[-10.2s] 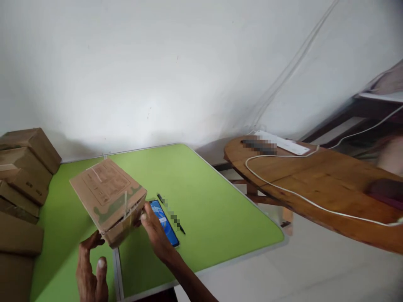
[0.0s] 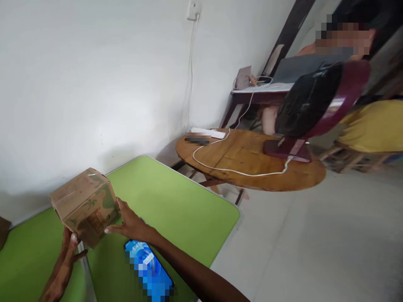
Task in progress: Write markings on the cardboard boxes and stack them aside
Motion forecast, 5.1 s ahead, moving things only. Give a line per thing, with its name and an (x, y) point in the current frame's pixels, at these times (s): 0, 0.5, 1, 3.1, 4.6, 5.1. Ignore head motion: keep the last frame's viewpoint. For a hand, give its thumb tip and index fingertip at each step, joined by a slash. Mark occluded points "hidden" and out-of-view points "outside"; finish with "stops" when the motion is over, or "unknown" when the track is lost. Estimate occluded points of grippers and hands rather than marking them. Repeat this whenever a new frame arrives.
cardboard box with green print: (86, 206) (129, 158) stops
left hand: (73, 227)/(68, 217) (123, 171)/(116, 167) (114, 169)/(109, 169) outside unknown

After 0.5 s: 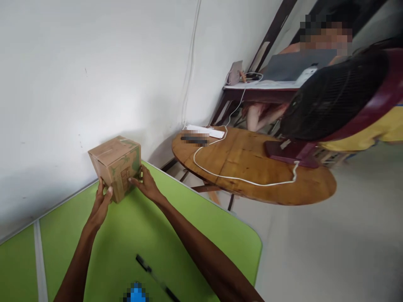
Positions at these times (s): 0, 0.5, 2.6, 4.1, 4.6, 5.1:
left hand: (108, 189)/(99, 178) (96, 186)/(91, 181) unknown

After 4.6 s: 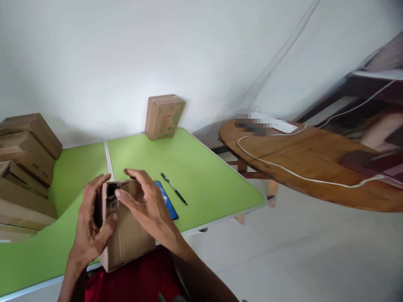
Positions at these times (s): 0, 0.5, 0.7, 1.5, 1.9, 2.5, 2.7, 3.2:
plain taped cardboard box: (126, 228) (120, 231) (124, 221) (124, 216) (128, 226) (131, 226) (133, 225) (124, 221)
black and clear pen: (174, 189) (174, 189) (174, 189) (166, 184) (156, 200) (164, 204) (178, 192) (175, 152)
left hand: (114, 209)/(111, 180) (108, 195)/(106, 181) (106, 191)/(105, 179) (105, 190)/(104, 181) (120, 209)/(108, 180) (121, 207)/(110, 180) (120, 208)/(110, 181) (117, 202)/(103, 179)
right hand: (118, 191)/(123, 173) (107, 195)/(112, 186) (126, 184)/(130, 166) (157, 182)/(149, 184) (130, 200)/(127, 198) (130, 204)/(129, 209) (142, 190)/(145, 201) (170, 164)/(171, 167)

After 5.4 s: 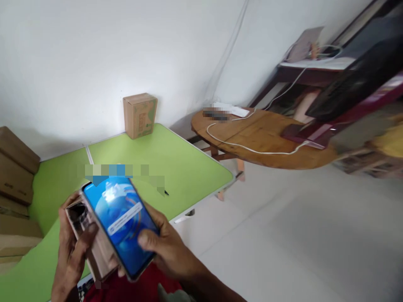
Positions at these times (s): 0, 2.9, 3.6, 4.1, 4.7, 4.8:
plain taped cardboard box: (93, 239) (154, 123) (150, 128) stops
narrow cardboard box with white label: (18, 239) (18, 239) (18, 239) outside (71, 216) (82, 218)
smartphone with blue screen: (121, 222) (147, 199) stops
left hand: (89, 220)/(80, 198) (141, 136)/(137, 133) (106, 168)/(101, 161) outside (62, 273)/(48, 239) (69, 283)/(57, 234)
right hand: (138, 234)/(117, 202) (157, 132)/(159, 127) (156, 149)/(162, 147) (61, 222)/(67, 195) (77, 201)/(76, 197) (92, 190)/(86, 189)

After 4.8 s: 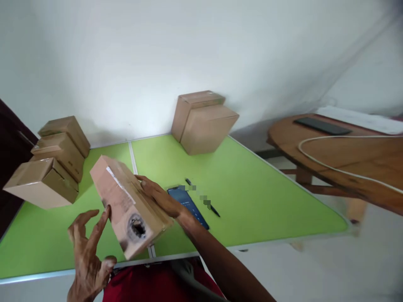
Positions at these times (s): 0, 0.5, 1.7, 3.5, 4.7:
narrow cardboard box with white label: (129, 206) (128, 202) (144, 215) hidden (139, 216)
black and clear pen: (203, 197) (203, 197) (203, 197) (198, 186) (191, 173)
left hand: (114, 259)/(107, 212) (120, 219)/(104, 191) (152, 217)/(111, 175) unknown
right hand: (140, 181)/(130, 179) (174, 175)/(146, 198) unknown

